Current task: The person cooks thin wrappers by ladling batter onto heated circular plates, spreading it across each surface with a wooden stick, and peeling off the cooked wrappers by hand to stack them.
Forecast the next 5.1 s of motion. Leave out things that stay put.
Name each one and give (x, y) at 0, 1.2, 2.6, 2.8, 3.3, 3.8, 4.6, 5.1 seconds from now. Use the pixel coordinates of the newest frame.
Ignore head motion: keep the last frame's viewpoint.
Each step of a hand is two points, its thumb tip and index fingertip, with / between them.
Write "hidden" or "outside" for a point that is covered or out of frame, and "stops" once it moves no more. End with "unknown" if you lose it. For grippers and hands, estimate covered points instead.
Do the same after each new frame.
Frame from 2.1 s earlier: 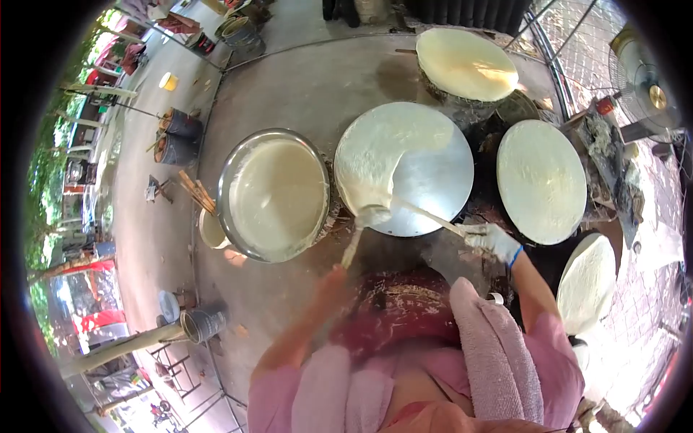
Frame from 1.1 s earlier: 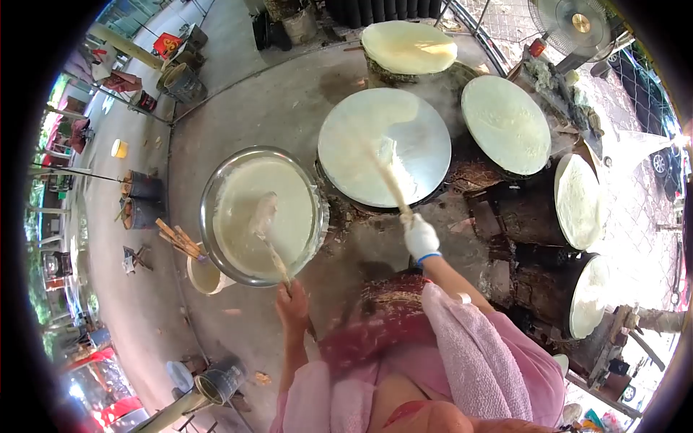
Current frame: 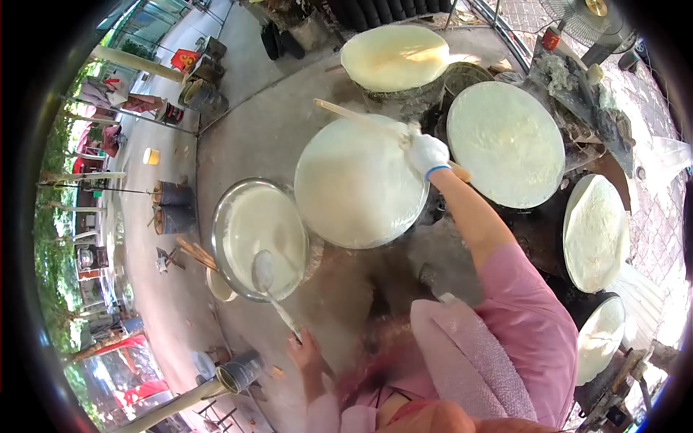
metal ladle: (279, 309) (335, 171) (553, 233) (592, 229) (613, 213) (638, 285) (572, 421) outside
wooden spreading stick: (390, 134) (424, 223) (638, 274) (640, 255) (674, 274) (619, 388) outside outside
thin round wrapper: (596, 233) (596, 233) (596, 233) (595, 237) (629, 254) (602, 358) outside outside
left hand: (302, 326)/(305, 331) (341, 183)/(337, 192) (520, 240)/(546, 263) (571, 239)/(588, 260) (603, 208)/(607, 227) (634, 279)/(631, 295) (580, 411)/(569, 420) outside
right hand: (409, 148)/(416, 135) (430, 259)/(434, 248) (612, 293)/(622, 295) (620, 277)/(629, 279) (649, 295)/(650, 292) (597, 391)/(600, 392) outside outside

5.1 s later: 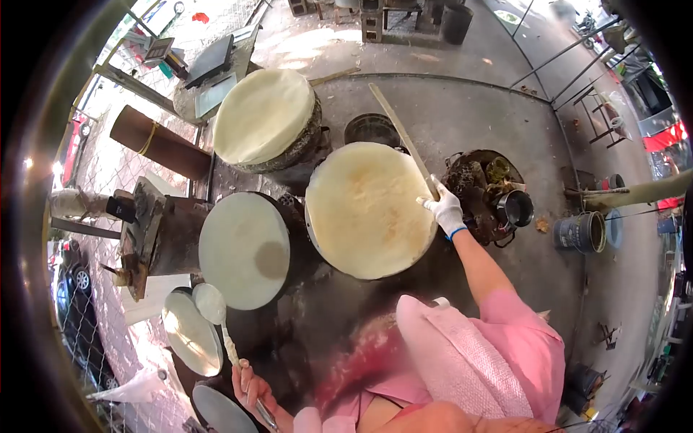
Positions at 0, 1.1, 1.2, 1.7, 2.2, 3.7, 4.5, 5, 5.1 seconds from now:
metal ladle: (228, 344) (228, 388) (233, 397) outside outside outside outside outside outside
wooden spreading stick: (408, 146) (189, 45) (158, 76) (230, 171) (221, 284) (487, 412) outside (277, 392) (257, 381)
thin round wrapper: (370, 210) (291, 100) (280, 94) (250, 115) (249, 128) stops
thin round wrapper: hidden (291, 115) (277, 97) hidden hidden hidden hidden hidden hidden
left hand: (229, 371)/(240, 367) (238, 403)/(243, 398) (244, 413)/(249, 405) outside outside outside outside outside outside
right hand: (422, 199)/(434, 180) (241, 58)/(246, 50) (204, 68)/(205, 60) (242, 156)/(240, 150) (274, 272)/(263, 262) (488, 393)/(479, 392) (400, 417)/(390, 417) (310, 381)/(301, 378) (287, 372)/(279, 366)

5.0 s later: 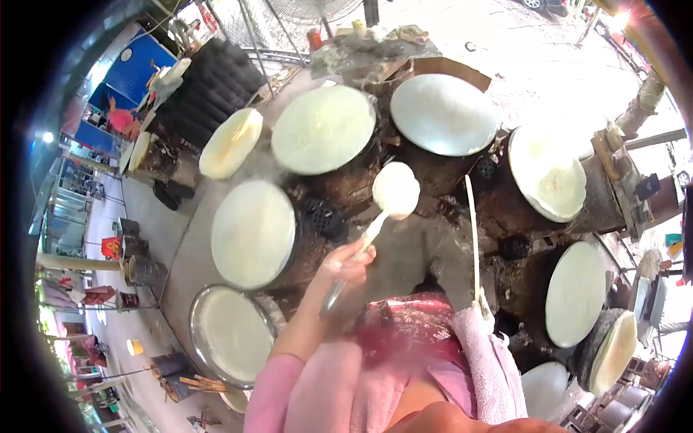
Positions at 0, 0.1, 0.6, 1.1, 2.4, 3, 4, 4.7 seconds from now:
metal ladle: (375, 227) (410, 173) (467, 95) (420, 68) (375, 113) (373, 118) (390, 114) (359, 90)
wooden spreading stick: (475, 244) (493, 225) (490, 119) (473, 98) (465, 102) (470, 93) (451, 106) (396, 117)
left hand: (357, 239)/(369, 252) (396, 180)/(409, 193) (469, 97)/(469, 106) (420, 86)/(416, 84) (383, 134)/(383, 139) (386, 134)/(384, 144) (389, 129)/(380, 131) (356, 115)/(354, 121)
right hand: (475, 304)/(479, 289) (493, 281)/(497, 269) (491, 152)/(500, 153) (470, 122)/(472, 128) (493, 120)/(491, 126) (493, 106)/(490, 110) (488, 113)/(484, 117) (398, 134)/(398, 141)

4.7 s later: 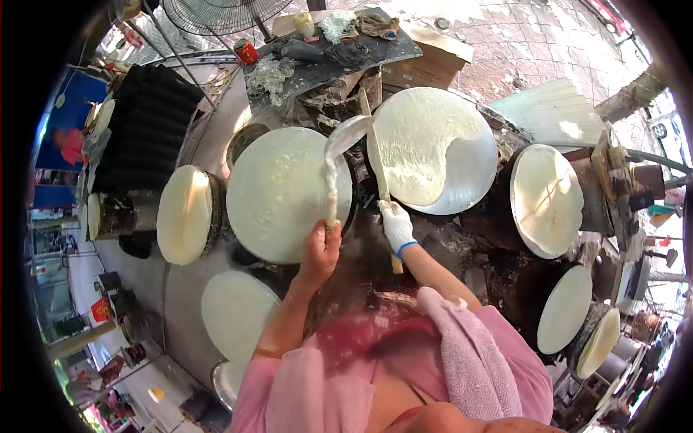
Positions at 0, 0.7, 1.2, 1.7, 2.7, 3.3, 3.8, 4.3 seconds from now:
metal ladle: (331, 179) (331, 226) (375, 240) (380, 240) (462, 155) (446, 172) (557, 358) (538, 425)
wooden spreading stick: (379, 176) (456, 168) (475, 170) (486, 128) (477, 212) (489, 198) (524, 376) outside
left hand: (338, 227)/(335, 232) (343, 267)/(344, 271) (389, 277)/(389, 281) (392, 271)/(391, 275) (463, 161)/(459, 169) (431, 166)/(428, 178) (552, 353)/(542, 365) (535, 427)/(529, 426)
right hand: (386, 205)/(385, 208) (460, 214)/(461, 222) (489, 214)/(490, 216) (491, 157)/(498, 152) (476, 246)/(469, 244) (472, 234)/(467, 227) (491, 395)/(495, 390) outside

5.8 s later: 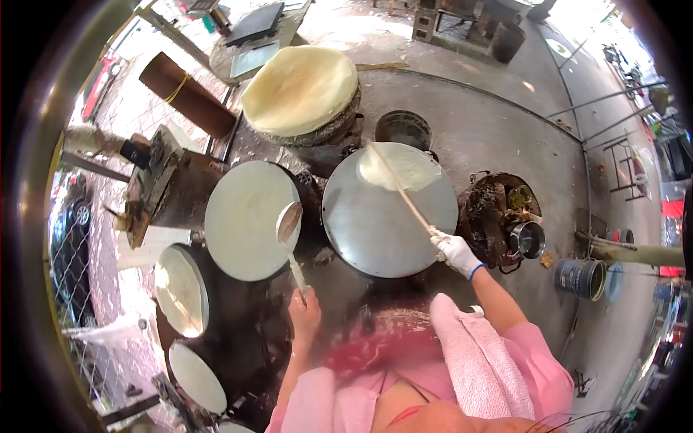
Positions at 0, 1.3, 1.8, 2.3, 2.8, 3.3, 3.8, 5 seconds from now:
metal ladle: (293, 262) (318, 308) (326, 261) (378, 297) (287, 326) (313, 347) (355, 347) (381, 323)
wooden spreading stick: (409, 201) (400, 222) (421, 193) (439, 248) (365, 259) (412, 247) (437, 219) (466, 221)
left hand: (310, 290)/(311, 296) (344, 327)/(344, 332) (338, 285)/(331, 289) (379, 328)/(371, 329) (309, 355)/(309, 355) (334, 370)/(336, 372) (378, 365)/(380, 369) (403, 346)/(405, 349)
right hand: (436, 242)/(432, 236) (451, 219)/(442, 215) (455, 202)/(444, 193) (475, 261)/(465, 254) (371, 284)/(375, 288) (428, 278)/(434, 280) (460, 255)/(463, 259) (480, 258)/(475, 248)

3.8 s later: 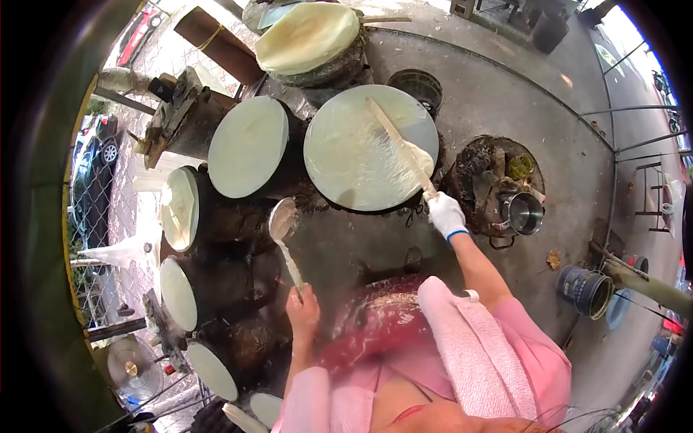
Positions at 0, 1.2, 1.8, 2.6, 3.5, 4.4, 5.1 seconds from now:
metal ladle: (289, 260) (314, 236) (356, 137) (311, 192) (162, 306) (150, 297) (154, 265)
wooden spreading stick: (407, 156) (440, 164) (436, 189) (425, 177) (178, 202) (120, 173) (180, 67)
thin round wrapper: (180, 209) (180, 209) (180, 209) (180, 209) (180, 209) (143, 216) (199, 65)
left hand: (307, 286)/(310, 292) (332, 268)/(335, 274) (361, 147)/(361, 155) (302, 208)/(309, 210) (166, 314)/(170, 313) (153, 308)/(154, 304) (156, 281)/(158, 275)
right hand: (427, 198)/(433, 206) (451, 207)/(449, 197) (450, 229)/(452, 218) (426, 214)/(426, 205) (199, 212)/(205, 207) (138, 195)/(138, 186) (195, 48)/(191, 46)

